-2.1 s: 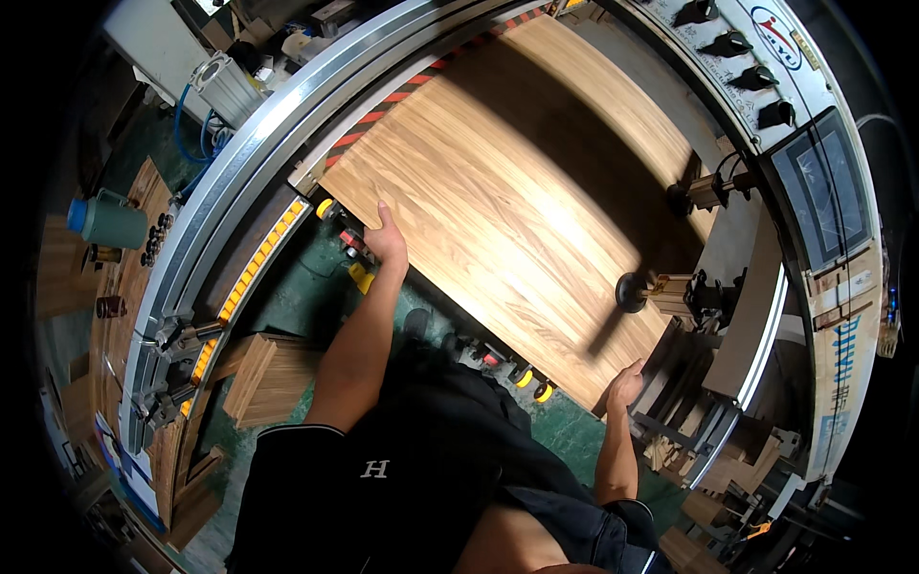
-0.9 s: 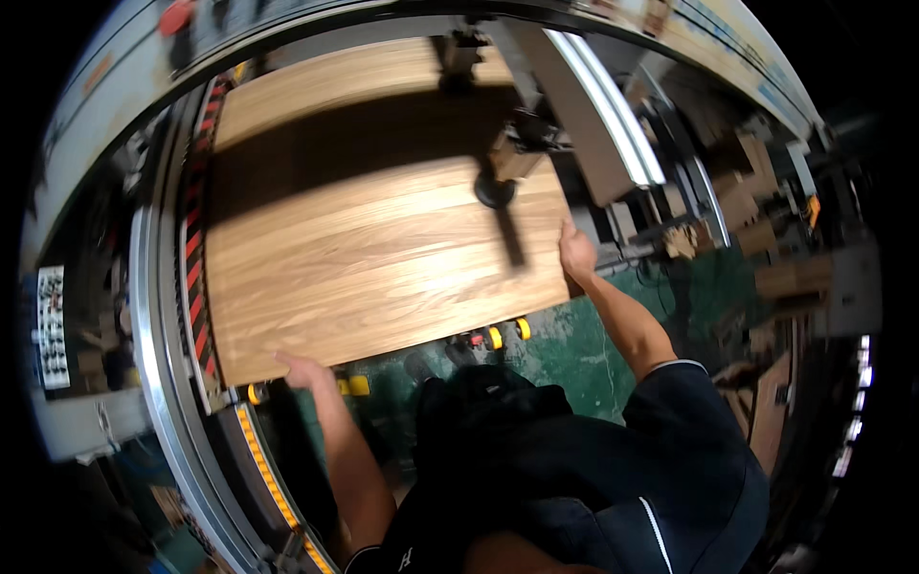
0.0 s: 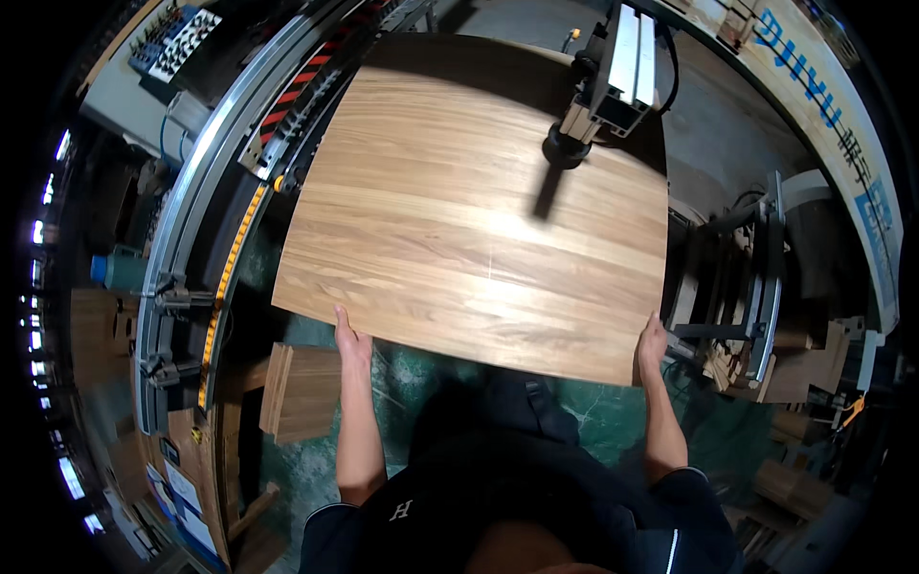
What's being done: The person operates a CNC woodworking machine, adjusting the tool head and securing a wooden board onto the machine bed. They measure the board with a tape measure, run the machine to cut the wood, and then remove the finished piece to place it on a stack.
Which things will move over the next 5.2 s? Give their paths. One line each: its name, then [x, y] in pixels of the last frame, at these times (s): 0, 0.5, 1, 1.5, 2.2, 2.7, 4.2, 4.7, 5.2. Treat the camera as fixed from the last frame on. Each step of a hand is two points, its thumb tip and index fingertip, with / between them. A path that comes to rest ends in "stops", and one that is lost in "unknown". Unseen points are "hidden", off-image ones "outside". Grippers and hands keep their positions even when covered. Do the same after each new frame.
large wooden board: [481, 208] [474, 281] [438, 300] [414, 352] [306, 475] [287, 544] [264, 506] stops
yellow tape measure: [197, 435] [197, 435] [197, 435] [197, 435] [197, 435] [197, 435] [195, 434] [186, 451] outside
left hand: [337, 306]/[348, 296] [342, 422]/[355, 408] [358, 484]/[375, 468] [374, 519]/[384, 506] [286, 547]/[294, 525] outside/[253, 562] [307, 571]/[310, 572] [256, 552]/[262, 552] [234, 572]/[234, 566]
right hand: [653, 313]/[647, 325] [660, 402]/[659, 409] [479, 152]/[487, 136] [449, 106]/[476, 103] [318, 367]/[420, 272] [297, 543]/[302, 523] [205, 424]/[203, 408] [197, 440]/[197, 432] outside/[229, 569]

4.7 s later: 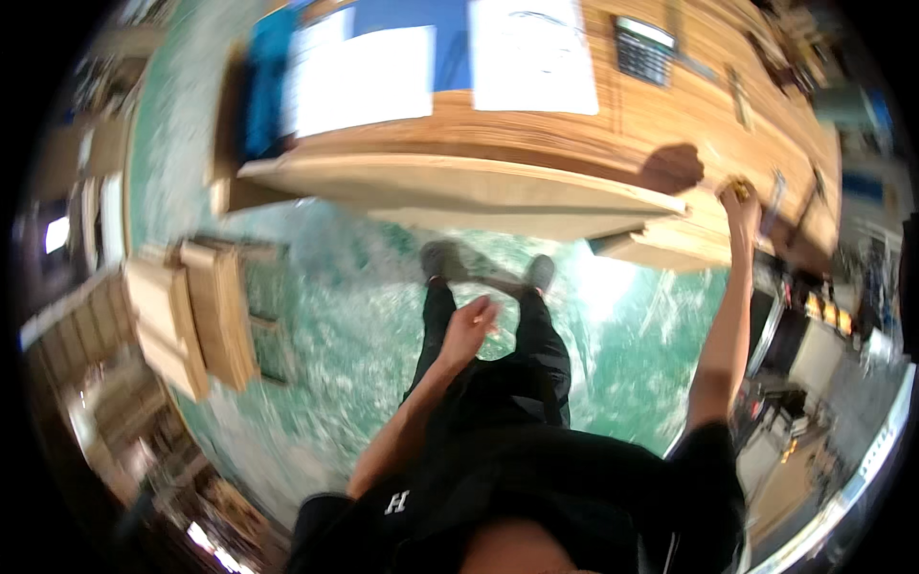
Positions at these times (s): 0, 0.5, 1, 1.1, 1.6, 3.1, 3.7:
yellow tape measure: [741, 191] [335, 274] [287, 191] [321, 155] [371, 147] [343, 157] [324, 191]
left hand: [496, 305]/[499, 313] [367, 258]/[392, 254] [289, 191]/[309, 190] [261, 168]/[279, 168] [273, 154]/[286, 159] [313, 224]/[316, 239] [319, 185]/[342, 185]
right hand: [726, 187]/[732, 187] [367, 284]/[375, 249] [305, 208]/[327, 176] [340, 168]/[357, 150] [392, 150]/[403, 148] [393, 153]/[399, 149] [351, 190]/[357, 187]

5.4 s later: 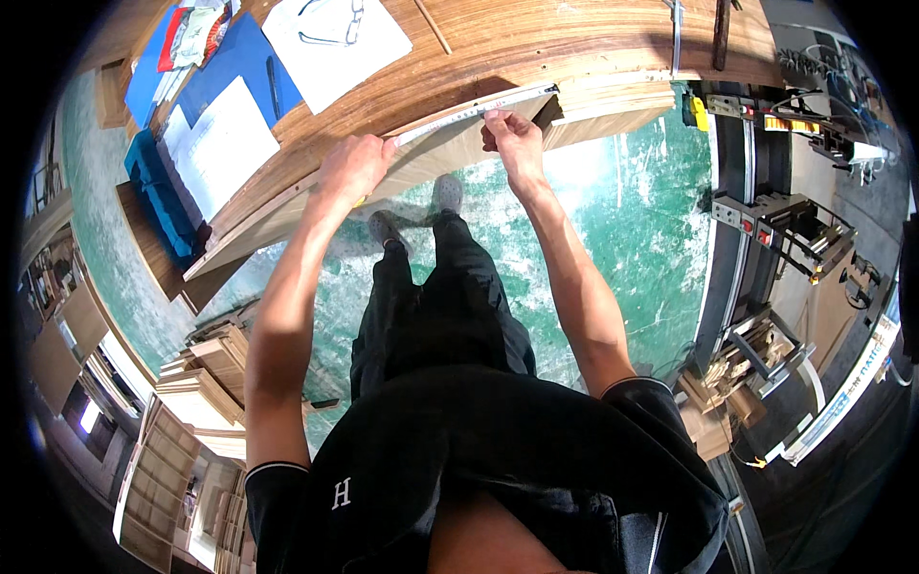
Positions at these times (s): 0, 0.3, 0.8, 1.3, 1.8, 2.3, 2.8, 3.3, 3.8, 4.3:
yellow tape measure: [358, 192] [356, 190] [356, 189] [354, 184] [352, 173] [354, 174] [363, 173] stops
left hand: [396, 141]/[374, 164] [395, 140]/[371, 162] [396, 141]/[373, 164] [390, 134]/[368, 156] [389, 138]/[367, 144] [393, 143]/[372, 150] [404, 141]/[377, 162] stops
right hand: [490, 114]/[485, 122] [498, 115]/[491, 120] [514, 99]/[513, 112] [512, 93]/[516, 111] [515, 92]/[519, 113] [563, 84]/[567, 87] [554, 80]/[563, 85] [554, 93]/[558, 88] [550, 111]/[550, 108] [546, 111]/[547, 107]

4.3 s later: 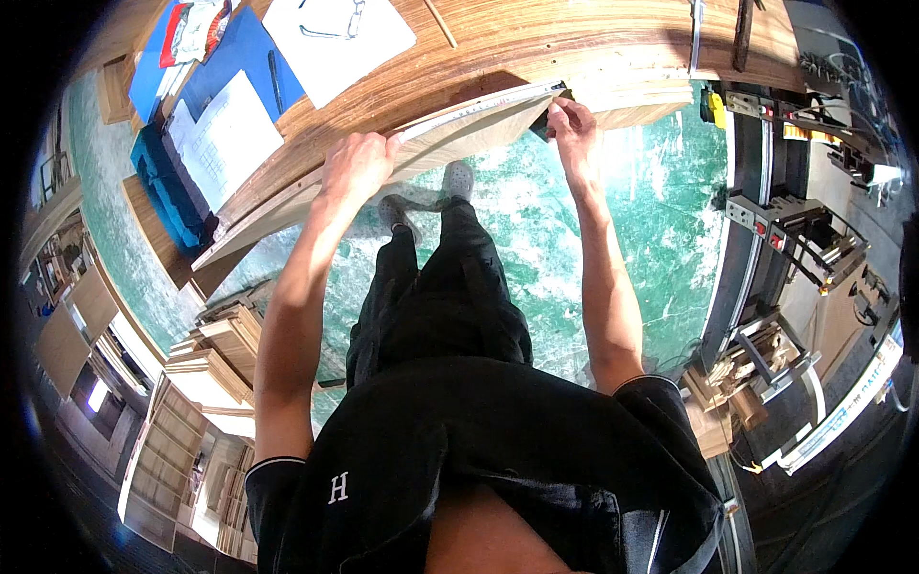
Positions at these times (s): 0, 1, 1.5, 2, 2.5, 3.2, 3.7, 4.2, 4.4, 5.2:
yellow tape measure: [365, 168] [369, 225] [259, 204] [260, 203] [250, 219] [253, 217] [253, 218] [259, 213] [262, 211] [276, 257]
left hand: [402, 137]/[374, 161] [347, 171]/[372, 169] [242, 260]/[252, 249] [239, 268]/[248, 258] [203, 245]/[218, 233] [207, 240]/[221, 230] [205, 241]/[221, 232] [207, 241]/[219, 231] [207, 241]/[219, 230] [211, 266]/[221, 256]
right hand: [553, 107]/[555, 103] [369, 183]/[376, 186] [276, 189]/[282, 182] [277, 188]/[284, 180] [281, 191]/[283, 182] [279, 190]/[282, 182] [281, 191]/[284, 184] [279, 192]/[282, 184] [276, 193]/[280, 185] [287, 245]/[292, 233]

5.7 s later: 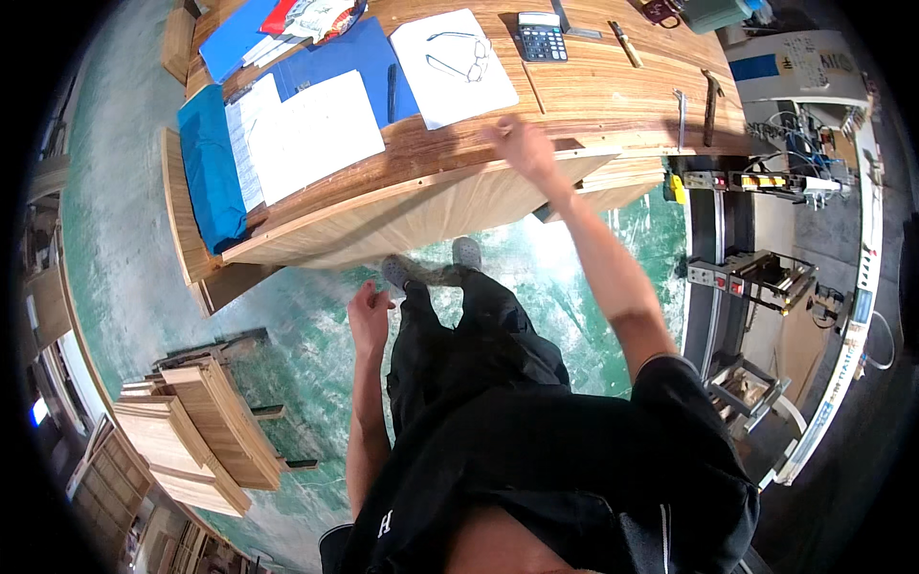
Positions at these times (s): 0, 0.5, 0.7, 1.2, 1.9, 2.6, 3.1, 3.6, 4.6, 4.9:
large wooden board: [424, 212] [424, 212] [423, 213] [434, 260] [457, 330] [413, 357] [309, 450] [247, 455] [186, 440] [184, 439]
yellow tape measure: [505, 135] [581, 98] [576, 104] [576, 104] [576, 104] [576, 104] [576, 104] hidden hidden hidden
left hand: [383, 291]/[380, 291] [372, 303]/[374, 311] [352, 296]/[350, 299] [263, 346]/[280, 340] [320, 361]/[323, 374] [314, 450]/[319, 456] [261, 572]/outside [301, 570]/[314, 563] [243, 528]/[255, 528] [258, 502]/[262, 506]
right hand: [485, 135]/[505, 130] [563, 92]/[577, 88] [549, 135]/[567, 144] [590, 200]/[606, 208] [606, 264]/[617, 281] [546, 277]/[565, 280] [368, 342]/[392, 328] [180, 397]/[195, 379] [127, 386]/[135, 375] [154, 381]/[157, 367]

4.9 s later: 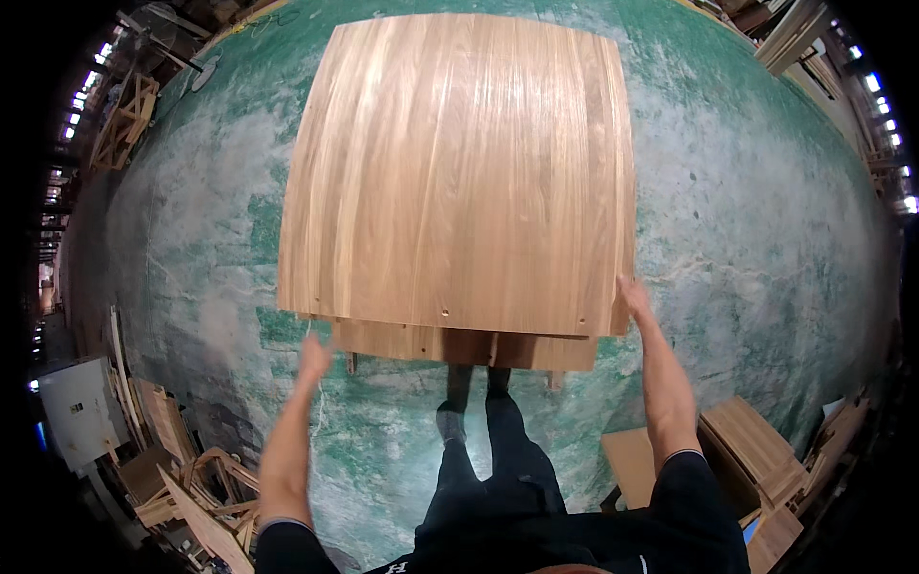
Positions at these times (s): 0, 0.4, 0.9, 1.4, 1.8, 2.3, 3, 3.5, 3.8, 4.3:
large wooden board: [459, 165] [448, 183] [470, 157] [461, 188] [462, 174] [465, 185] [465, 185] [465, 185] [465, 185] [454, 206]
left hand: [330, 344]/[316, 334] [435, 468]/[431, 470] [413, 469]/[412, 471] [422, 491]/[415, 484] [389, 483]/[384, 480] [363, 456]/[361, 443] [376, 427]/[374, 425] [412, 418]/[412, 415] [322, 331]/[318, 329] [314, 261]/[317, 261]
right hand: [623, 272]/[627, 275] [619, 288]/[607, 292] [638, 272]/[635, 284] [623, 293]/[622, 308] [611, 287]/[615, 297] [587, 409]/[591, 411] [542, 510]/[539, 506] [479, 544]/[474, 545] [498, 527]/[495, 523] [466, 559]/[464, 559]

